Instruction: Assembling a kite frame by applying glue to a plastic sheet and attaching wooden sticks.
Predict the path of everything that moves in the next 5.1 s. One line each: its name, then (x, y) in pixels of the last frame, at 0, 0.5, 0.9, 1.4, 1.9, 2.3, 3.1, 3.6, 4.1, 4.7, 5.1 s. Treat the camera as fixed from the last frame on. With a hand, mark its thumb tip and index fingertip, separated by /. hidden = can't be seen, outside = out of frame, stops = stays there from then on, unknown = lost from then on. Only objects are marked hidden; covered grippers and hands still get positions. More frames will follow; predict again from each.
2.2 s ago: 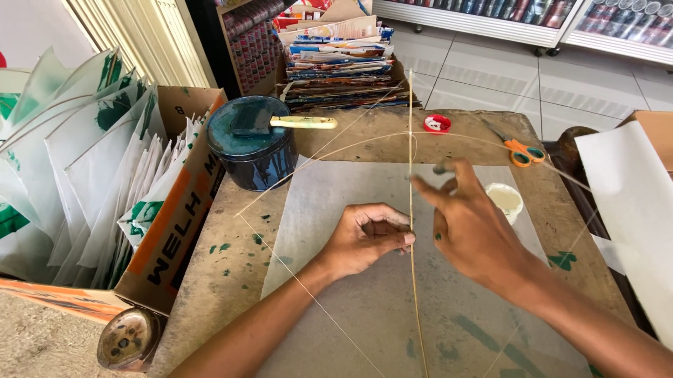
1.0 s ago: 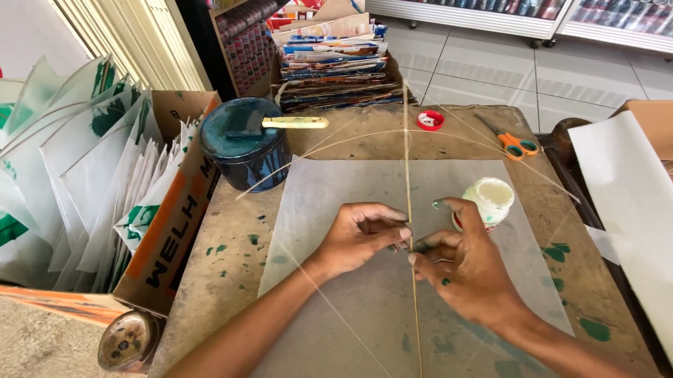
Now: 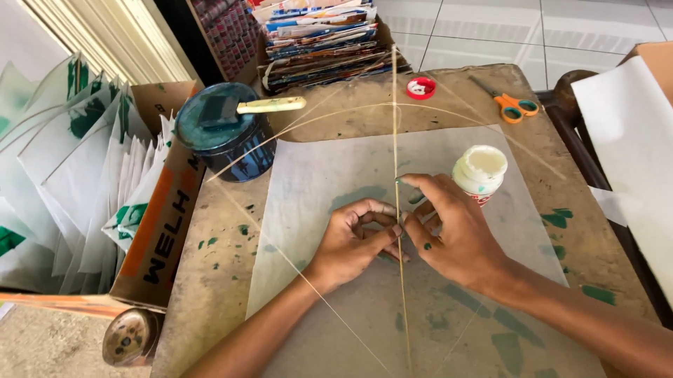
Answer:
right hand: (412, 217)/(402, 180) (412, 212)/(407, 182) (418, 210)/(406, 180) (429, 212)/(401, 193) (426, 217)/(408, 196) (422, 217)/(407, 195) (416, 221)/(399, 195) (416, 220)/(401, 199) (418, 217)/(405, 182) (417, 218)/(401, 185) (420, 210)/(401, 175)

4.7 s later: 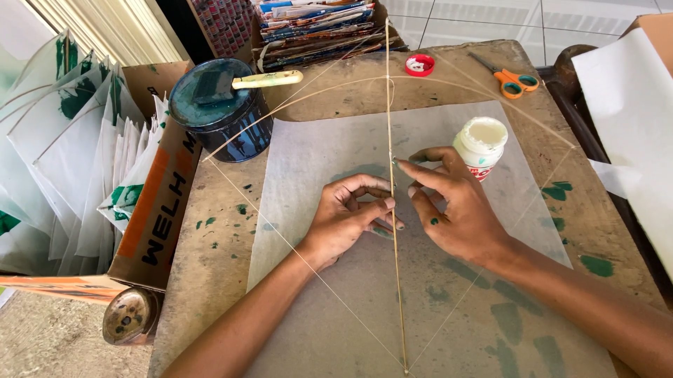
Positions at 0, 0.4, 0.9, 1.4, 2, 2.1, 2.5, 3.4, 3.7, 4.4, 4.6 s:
bamboo and string kite frame: (392, 181) (394, 176) (394, 175) (395, 174) (394, 173) (394, 172) (394, 175) (396, 186) (403, 189) (395, 167) (397, 167)
right hand: (416, 192)/(400, 159) (419, 184)/(400, 149) (436, 184)/(407, 163) (434, 188)/(402, 161) (434, 192)/(400, 179) (432, 186)/(402, 164) (429, 188)/(403, 157) (395, 244)/(416, 183) (404, 222)/(424, 169) (469, 170)/(492, 121) (462, 179)/(479, 138)

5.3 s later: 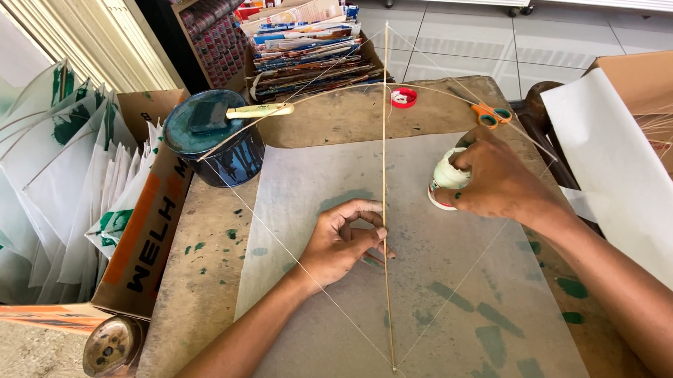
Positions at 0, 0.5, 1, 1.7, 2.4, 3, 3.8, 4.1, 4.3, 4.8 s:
bamboo and string kite frame: (384, 187) (383, 188) (384, 186) (384, 185) (384, 186) (385, 182) (384, 181) (381, 181) (379, 188) (391, 208)
left hand: (385, 232)/(388, 209) (385, 231)/(387, 211) (386, 230)/(387, 217) (384, 229)/(385, 218) (385, 229)/(385, 218) (384, 230)/(384, 218) (383, 229)/(385, 216) (380, 224)/(382, 212) (383, 224)/(383, 216) (399, 252)/(401, 239)
right hand: (438, 198)/(447, 182) (439, 212)/(443, 165) (404, 223)/(392, 184) (409, 216)/(388, 189) (414, 215)/(390, 197) (415, 218)/(390, 198) (408, 215)/(399, 191) (384, 260)/(406, 192) (384, 264)/(409, 201) (395, 273)/(411, 212)

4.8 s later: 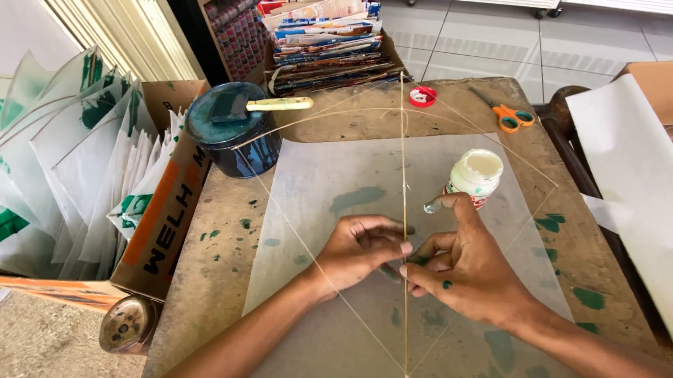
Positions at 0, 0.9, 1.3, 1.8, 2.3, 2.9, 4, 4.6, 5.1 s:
bamboo and string kite frame: (405, 207) (402, 195) (400, 195) (403, 189) (400, 186) (400, 184) (400, 186) (395, 183) (396, 181)
left hand: (410, 251)/(413, 238) (404, 263)/(408, 251) (404, 261)/(407, 249) (404, 258)/(408, 246) stops
right hand: (405, 271)/(425, 211) (427, 218)/(408, 180) (431, 224)/(403, 192) (434, 227)/(405, 205) (433, 230)/(407, 212) (431, 231)/(409, 219) (434, 249)/(397, 221) (445, 238)/(405, 215) (427, 228)/(413, 184)

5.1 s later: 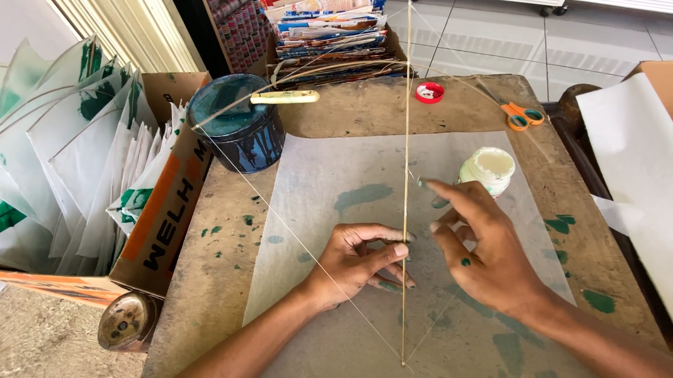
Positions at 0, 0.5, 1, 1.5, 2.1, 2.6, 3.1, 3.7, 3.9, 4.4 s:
bamboo and string kite frame: (406, 178) (407, 181) (411, 180) (407, 180) (408, 178) (407, 179) (408, 182) (401, 187) (403, 192) (406, 220)
right hand: (438, 227)/(424, 181) (426, 226)/(414, 181) (439, 212)/(419, 166) (446, 232)/(411, 216) (454, 227)/(418, 215) (453, 243)/(410, 226) (428, 240)/(423, 212) (413, 275)/(435, 206) (411, 282)/(435, 219) (415, 294)/(437, 225)

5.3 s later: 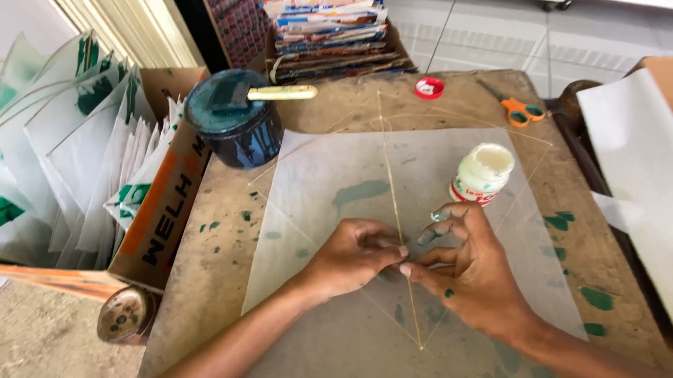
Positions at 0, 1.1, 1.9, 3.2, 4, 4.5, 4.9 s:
bamboo and string kite frame: (395, 208) (393, 200) (393, 194) (391, 189) (392, 201) (388, 202) (402, 205)
left hand: (406, 250)/(405, 255) (397, 251)/(405, 241) (395, 251)/(405, 240) (402, 249)/(403, 247) (402, 250)/(406, 244) (408, 277)/(404, 274) (413, 285)/(413, 257)
right hand: (406, 270)/(435, 222) (416, 221)/(402, 202) (425, 223)/(394, 209) (426, 230)/(398, 226) (423, 230)/(405, 204) (412, 228)/(406, 205) (420, 225)/(412, 203)

